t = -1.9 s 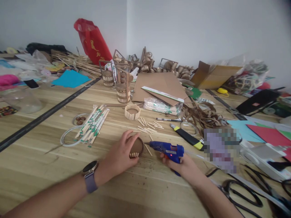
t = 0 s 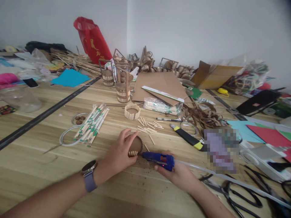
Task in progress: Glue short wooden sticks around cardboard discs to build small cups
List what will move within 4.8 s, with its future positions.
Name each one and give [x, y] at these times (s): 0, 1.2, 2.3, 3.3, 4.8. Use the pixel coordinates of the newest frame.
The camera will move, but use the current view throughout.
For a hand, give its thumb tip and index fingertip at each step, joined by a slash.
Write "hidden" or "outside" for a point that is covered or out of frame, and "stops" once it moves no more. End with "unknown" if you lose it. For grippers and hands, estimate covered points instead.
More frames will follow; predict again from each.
blue hot glue gun: [160, 160] [160, 160] [166, 139] stops
cardboard cup partly lined with sticks: [135, 147] [134, 146] [136, 148] [138, 150] [139, 153]
short wooden stick: [146, 147] [146, 147] [146, 147] [151, 160] [142, 164]
left hand: [132, 153]/[139, 132] [132, 153]/[138, 133] [133, 154]/[140, 134] [134, 158]/[142, 137] [135, 161]/[146, 141]
right hand: [155, 165]/[155, 160] [155, 165]/[155, 160] [165, 148]/[164, 142] [154, 162]/[151, 165] [143, 162]/[141, 163]

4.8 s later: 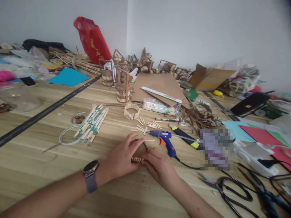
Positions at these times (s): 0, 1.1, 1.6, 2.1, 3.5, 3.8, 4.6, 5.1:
blue hot glue gun: [165, 139] [165, 137] [166, 137] [168, 147] [161, 157] [160, 157] [160, 158] [167, 147]
cardboard cup partly lined with sticks: [139, 152] [138, 151] [138, 150] [137, 149] [135, 145] stops
short wooden stick: [142, 160] [141, 159] [141, 157] [140, 157] [138, 153] stops
left hand: [135, 159]/[145, 140] [136, 159]/[143, 137] [135, 157]/[142, 136] [134, 157]/[140, 132] [132, 153]/[138, 130] stops
right hand: [143, 160]/[140, 162] [165, 142]/[169, 136] [168, 144]/[169, 145] [165, 157]/[166, 156] [157, 163]/[152, 164] [156, 163]/[151, 161] [156, 163]/[152, 161] [159, 151]/[158, 149]

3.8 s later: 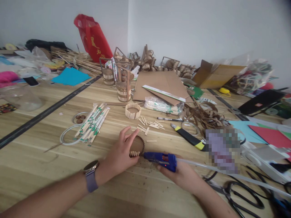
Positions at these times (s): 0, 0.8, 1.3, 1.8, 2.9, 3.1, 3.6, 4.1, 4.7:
blue hot glue gun: [162, 159] [162, 160] [169, 148] [173, 135] stops
cardboard cup partly lined with sticks: [136, 146] [137, 146] [136, 147] [137, 147] [140, 151] stops
short wooden stick: [139, 154] [139, 154] [139, 154] [140, 155] [142, 159] [142, 161] hidden hidden hidden
short wooden stick: [152, 141] [152, 141] [152, 141] [152, 141] [152, 161] [148, 163] [145, 162] stops
left hand: [133, 154]/[139, 130] [133, 154]/[139, 130] [134, 154]/[139, 130] [134, 154]/[140, 131] [137, 159]/[144, 135] [138, 160]/[145, 136] stops
right hand: [158, 165]/[153, 163] [158, 165]/[153, 162] [161, 153]/[160, 150] [174, 142]/[173, 137] [155, 161]/[151, 163] [151, 163]/[147, 164] [148, 161]/[144, 165] [146, 160]/[143, 164] [145, 161]/[142, 160]

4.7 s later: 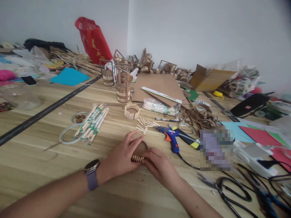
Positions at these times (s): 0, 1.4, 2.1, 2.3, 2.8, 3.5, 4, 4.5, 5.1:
blue hot glue gun: [171, 136] [174, 135] [163, 153] [162, 154] [159, 155] [158, 156] [157, 155] [165, 147] [166, 135]
cardboard cup partly lined with sticks: [139, 151] [137, 148] [136, 144] stops
short wooden stick: [143, 159] [139, 156] [138, 151] stops
left hand: [138, 159]/[145, 137] [134, 157]/[140, 132] [133, 153]/[139, 128] stops
right hand: [144, 159]/[141, 159] [170, 143]/[174, 144] [159, 162]/[161, 165] [158, 163]/[161, 165] [156, 163]/[162, 167] [156, 164]/[162, 167] [156, 164]/[163, 167] [161, 154]/[164, 156] [170, 141]/[172, 144]

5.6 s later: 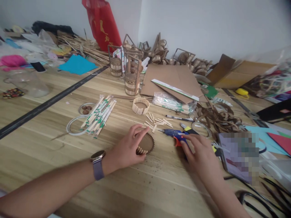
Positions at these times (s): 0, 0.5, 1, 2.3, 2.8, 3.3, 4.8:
blue hot glue gun: [180, 137] [183, 139] [183, 139] [183, 139] [183, 139] [180, 138] [180, 161]
short wooden stick: [155, 128] [152, 126] [151, 131] [148, 153] stops
right hand: [182, 141]/[179, 137] [152, 130]/[152, 132] [153, 132]/[150, 130] [150, 152]/[148, 155] [150, 153]/[147, 154] [180, 142]/[184, 143] [169, 165]/[169, 165]

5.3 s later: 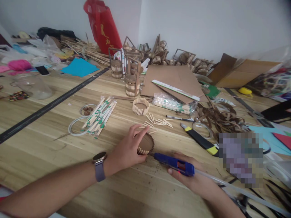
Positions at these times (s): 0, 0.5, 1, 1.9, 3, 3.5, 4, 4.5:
blue hot glue gun: [176, 165] [174, 165] [174, 165] [174, 165] [188, 138] [186, 137] stops
cardboard cup partly lined with sticks: [145, 144] [145, 143] [145, 144] [145, 144] [145, 144] [145, 144] [139, 135] [144, 143]
short wooden stick: [148, 152] [148, 152] [147, 152] [147, 152] [148, 152] [147, 151] [141, 142] [145, 153]
short wooden stick: hidden hidden hidden hidden hidden hidden [147, 121] [158, 149]
left hand: [143, 152]/[150, 127] [143, 152]/[150, 127] [143, 152]/[149, 127] [142, 152]/[149, 127] [142, 152]/[149, 127] [142, 152]/[149, 126] [138, 143]/[140, 116] [141, 153]/[149, 124]
right hand: [168, 167]/[171, 171] [167, 167]/[167, 166] [167, 166]/[168, 167] [166, 166]/[169, 170] [189, 142]/[186, 141] [170, 129]/[166, 124] [147, 124]/[147, 124] [160, 148]/[160, 153]

